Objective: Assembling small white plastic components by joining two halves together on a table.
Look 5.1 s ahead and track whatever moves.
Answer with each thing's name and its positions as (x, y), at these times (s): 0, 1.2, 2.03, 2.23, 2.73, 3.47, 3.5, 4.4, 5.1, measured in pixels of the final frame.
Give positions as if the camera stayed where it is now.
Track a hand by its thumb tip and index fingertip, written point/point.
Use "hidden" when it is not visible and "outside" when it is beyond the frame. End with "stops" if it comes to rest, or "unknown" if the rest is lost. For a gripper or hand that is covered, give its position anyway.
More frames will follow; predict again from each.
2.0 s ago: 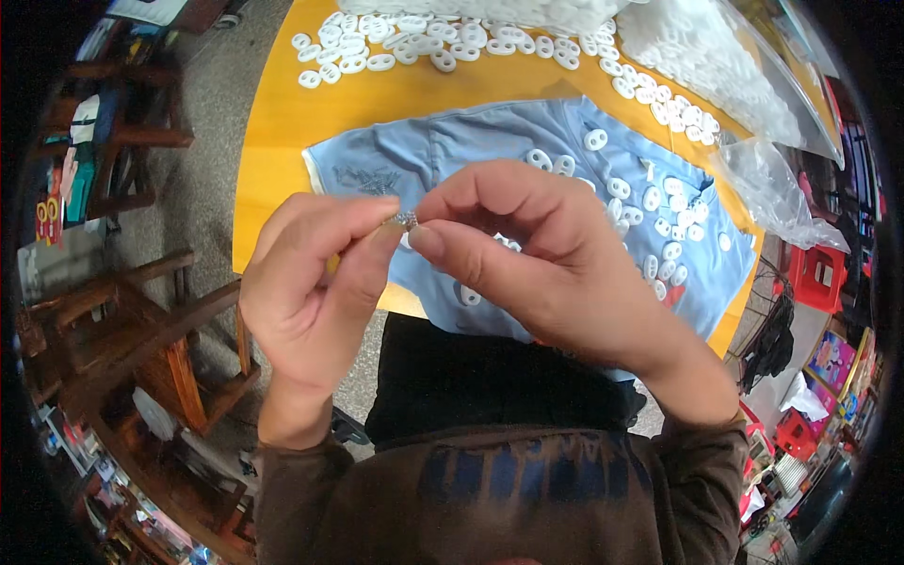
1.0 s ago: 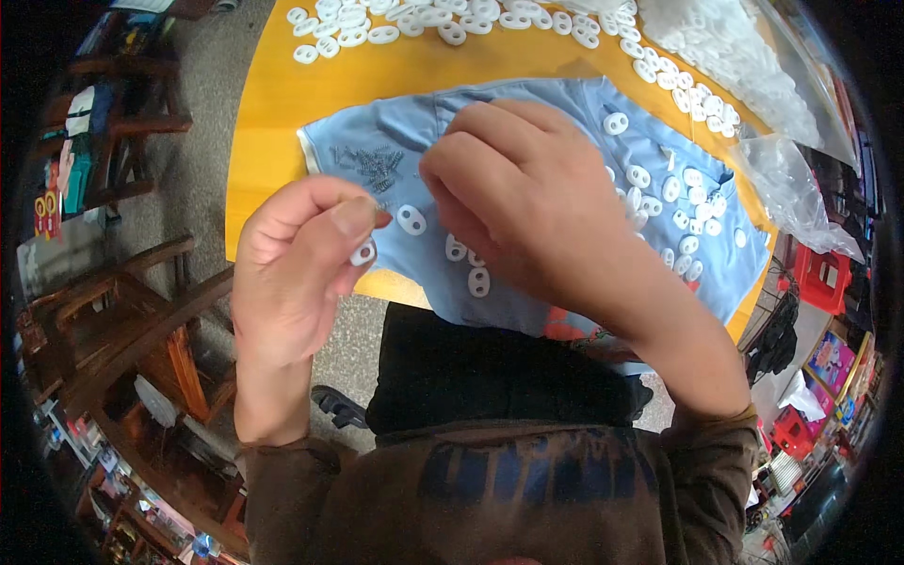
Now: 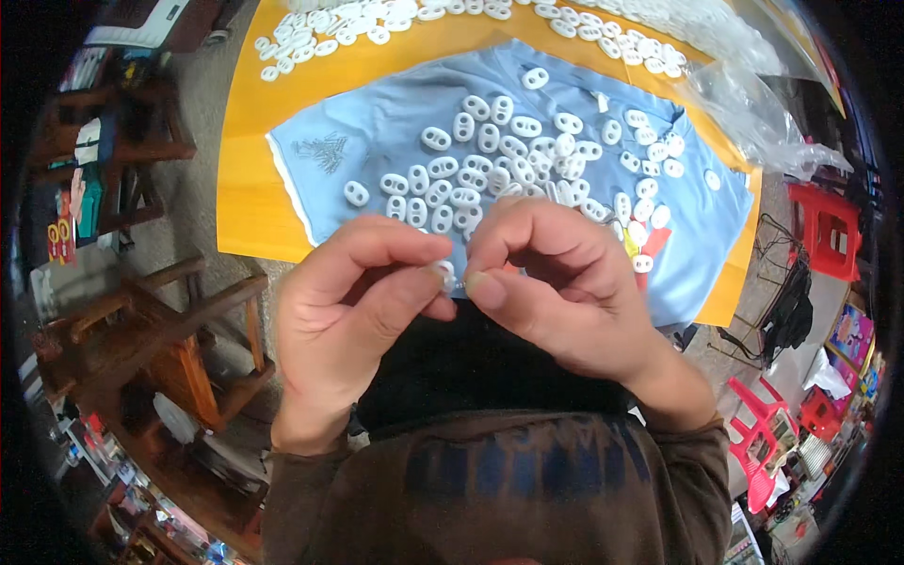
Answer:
white two-hole plastic insert: (445, 275) (492, 273) (476, 274) (462, 292) (514, 292) (638, 323) (637, 324) (622, 322) (623, 338)
small metal spring: (460, 284) (502, 274) (516, 287) (519, 289) (525, 295) (647, 318) (646, 318) hidden hidden
white oval plastic shell: (660, 216) (660, 216) (660, 216) (660, 216) (658, 220) (659, 287) (657, 289) (643, 306) (650, 334)
left hand: (424, 276)/(432, 245) (470, 281)/(479, 249) (466, 277)/(477, 255) (453, 292)/(463, 273) (497, 289)/(516, 266) (629, 321)/(626, 294) (629, 322)/(625, 295) (617, 317)/(610, 293) (609, 337)/(614, 323)
right hand: (484, 295)/(483, 283) (520, 285)/(528, 274) (518, 294)/(527, 286) (513, 302)/(524, 293) (666, 230)/(678, 200) (678, 290)/(662, 267) (677, 291)/(661, 268) (657, 323)/(652, 284) (665, 344)/(661, 312)

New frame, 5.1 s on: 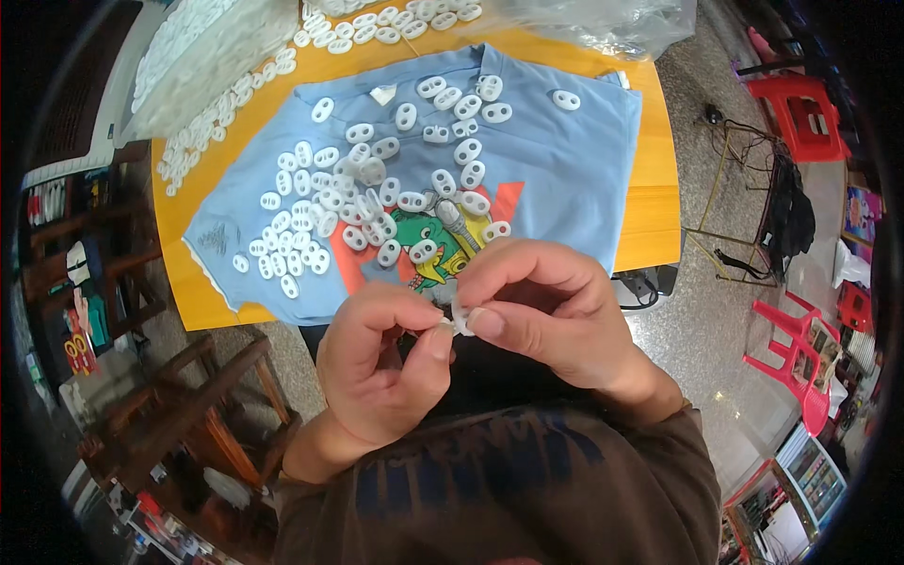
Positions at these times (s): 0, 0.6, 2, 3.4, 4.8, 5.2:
white two-hole plastic insert: (448, 325) (446, 326) (477, 342) (507, 445) (505, 437) (496, 439)
white oval plastic shell: (462, 315) (459, 312) (483, 325) (509, 428) (505, 432) (496, 429)
left hand: (434, 327)/(420, 314) (439, 321)/(422, 298) (459, 358)/(453, 293) (493, 449)/(485, 401) (502, 436)/(492, 424) (486, 434)/(467, 413)
right hand: (483, 323)/(465, 287) (480, 320)/(461, 291) (489, 357)/(469, 292) (527, 462)/(493, 424) (531, 455)/(498, 423) (514, 467)/(468, 416)

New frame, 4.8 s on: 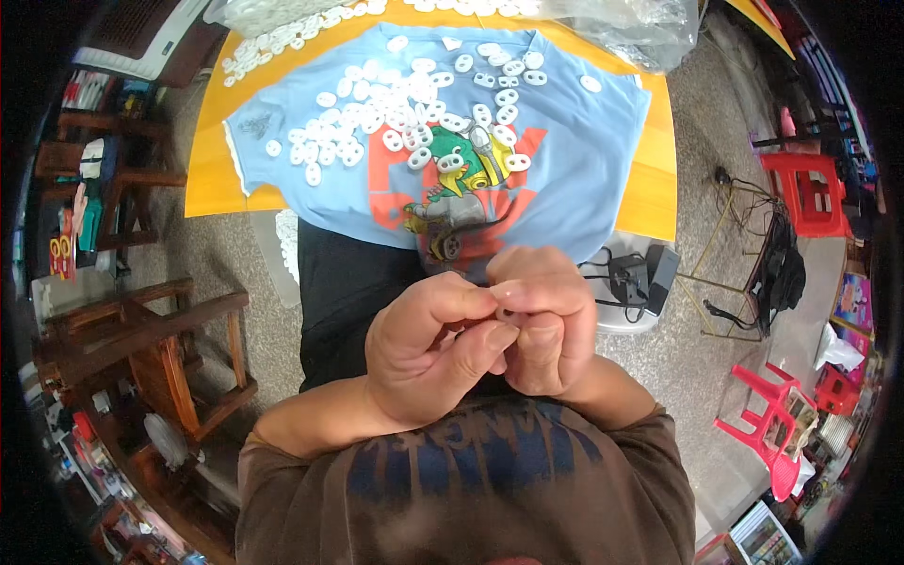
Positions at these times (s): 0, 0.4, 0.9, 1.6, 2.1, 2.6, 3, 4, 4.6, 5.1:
white two-hole plastic insert: (506, 319) (498, 311) (324, 282) hidden hidden hidden hidden hidden hidden hidden
white oval plastic shell: (507, 312) (499, 300) (323, 278) hidden hidden hidden hidden hidden hidden hidden
white oval plastic shell: (590, 83) (590, 83) (590, 83) (590, 83) (590, 83) (518, 79) (442, 84) (375, 135) (404, 135) (415, 103)
white two-hole plastic insert: (484, 79) (484, 79) (484, 79) (484, 79) (484, 79) (484, 79) (484, 79) hidden (472, 108) (519, 126)
left hand: (498, 333)/(493, 307) (480, 328)/(471, 281) (321, 295)/(311, 272) (207, 284)/(211, 276) (548, 90)/(571, 78) (575, 72)/(584, 64) (436, 85)/(441, 77) (368, 148)/(374, 118) (392, 141)/(407, 118) (466, 92)/(476, 69)
right hand: (535, 336)/(504, 287) (517, 338)/(479, 256) (478, 250)/(477, 184) (623, 135)/(622, 121) (602, 163)/(611, 138) (600, 157)/(610, 132) (601, 159)/(610, 136) (501, 93)/(500, 80) (488, 126)/(483, 103) (531, 149)/(537, 131)

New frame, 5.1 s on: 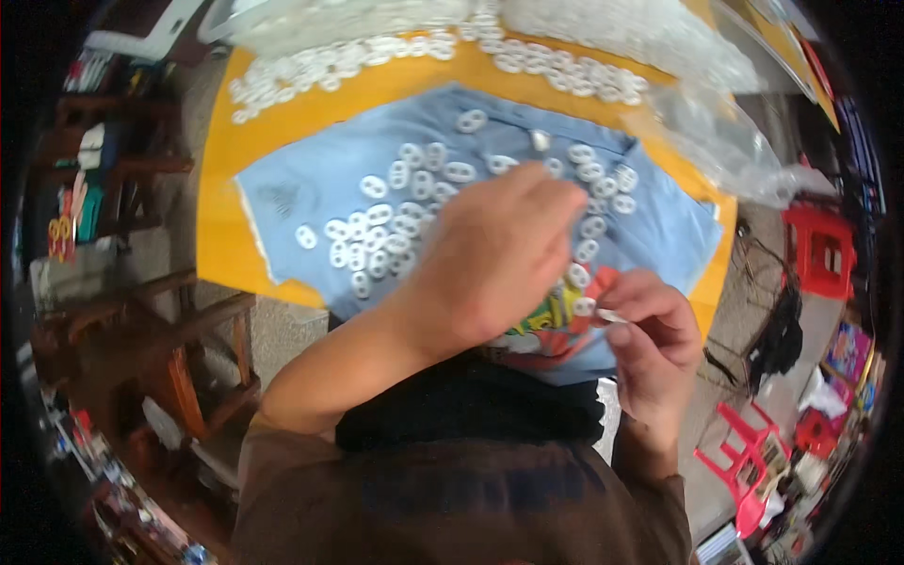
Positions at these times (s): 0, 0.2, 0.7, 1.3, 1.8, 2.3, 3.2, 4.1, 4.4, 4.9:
white oval plastic shell: (505, 254) (511, 235) (524, 192) stops
white two-hole plastic insert: (612, 315) (624, 314) (598, 309) (588, 312) (573, 318) (575, 313) (488, 327) (513, 351) stops
small metal spring: hidden hidden hidden hidden hidden hidden (437, 317) (494, 350) stops
left hand: (555, 225)/(575, 203) (564, 225)/(567, 211) (332, 243)/(327, 220) (316, 219)/(310, 215) (309, 218)/(306, 204) (314, 217)/(312, 204) (423, 315)/(427, 306) (478, 354)/(486, 332) (476, 354)/(488, 333) (473, 348)/(480, 329)
right hand: (612, 331)/(624, 313) (627, 327)/(634, 309) (601, 318)/(605, 296) (588, 322)/(595, 300) (572, 326)/(580, 306) (573, 323)/(580, 301) (501, 339)/(505, 292) (526, 360)/(540, 325) (519, 362)/(535, 321) (519, 357)/(536, 331)

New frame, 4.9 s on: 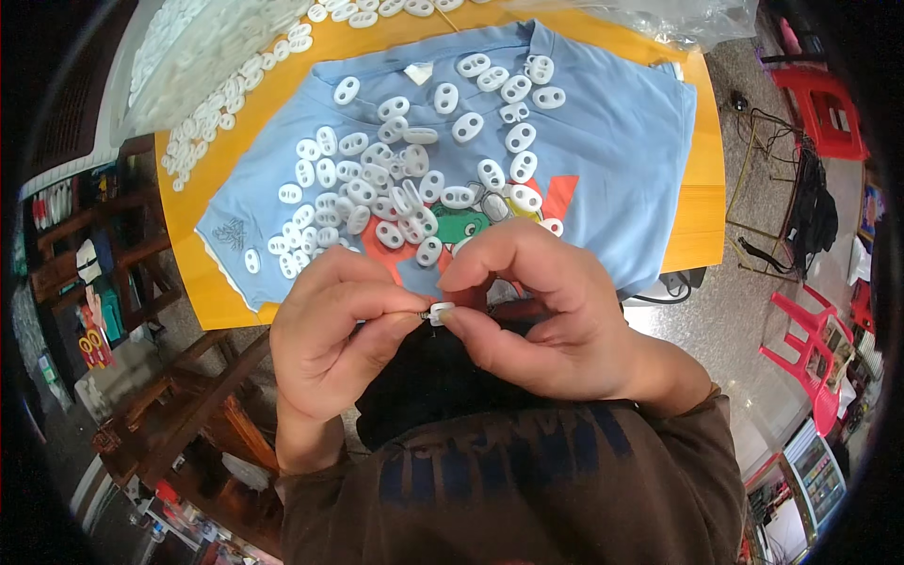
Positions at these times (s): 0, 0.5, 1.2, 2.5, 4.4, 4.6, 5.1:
white two-hole plastic insert: (441, 314) (442, 309) (448, 309) (453, 303) (413, 344) (424, 375) (489, 450)
small metal spring: (425, 315) (429, 313) (430, 315) (435, 294) (427, 333) (439, 364) (505, 442)
white oval plastic shell: (523, 167) (523, 167) (523, 167) (523, 167) hidden hidden (535, 430)
left hand: (413, 320)/(411, 298) (419, 317)/(415, 299) (419, 325)/(422, 304) (416, 312)/(422, 277) (398, 346)/(394, 323) (408, 379)/(406, 354) (481, 447)/(474, 435)
right hand: (458, 317)/(458, 283) (460, 313)/(454, 294) (466, 320)/(467, 284) (479, 309)/(465, 281) (539, 176)/(523, 151) (541, 176)/(523, 151) (556, 431)/(545, 402)

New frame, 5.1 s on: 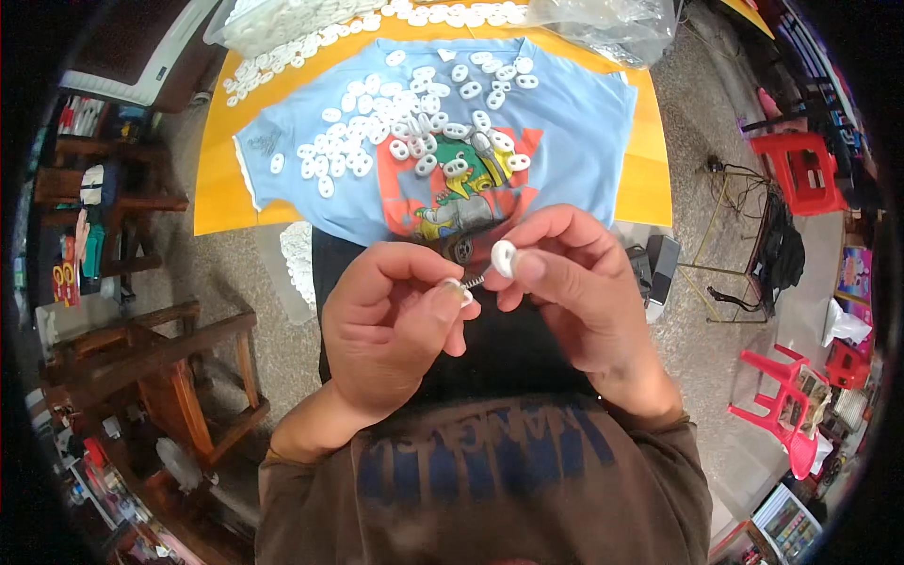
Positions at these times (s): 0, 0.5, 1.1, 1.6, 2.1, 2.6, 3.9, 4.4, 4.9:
white two-hole plastic insert: (458, 292) (467, 300) (486, 297) (490, 300) (497, 308) (503, 323) (505, 320) (503, 314) (500, 316)
white oval plastic shell: (504, 258) (493, 273) (496, 273) (493, 283) (506, 291) (507, 305) (504, 306) (503, 301) (497, 301)
left hand: (450, 289)/(446, 266) (461, 297)/(454, 276) (473, 306)/(466, 273) (479, 313)/(483, 250) (481, 328)/(487, 256) (486, 339)/(485, 279) (497, 340)/(488, 290) (497, 329)/(487, 289) (497, 329)/(480, 278)
right hand: (524, 255)/(513, 232) (517, 289)/(513, 262) (518, 286)/(513, 272) (512, 309)/(511, 278) (513, 326)/(511, 278) (502, 346)/(505, 288) (528, 334)/(509, 284) stops

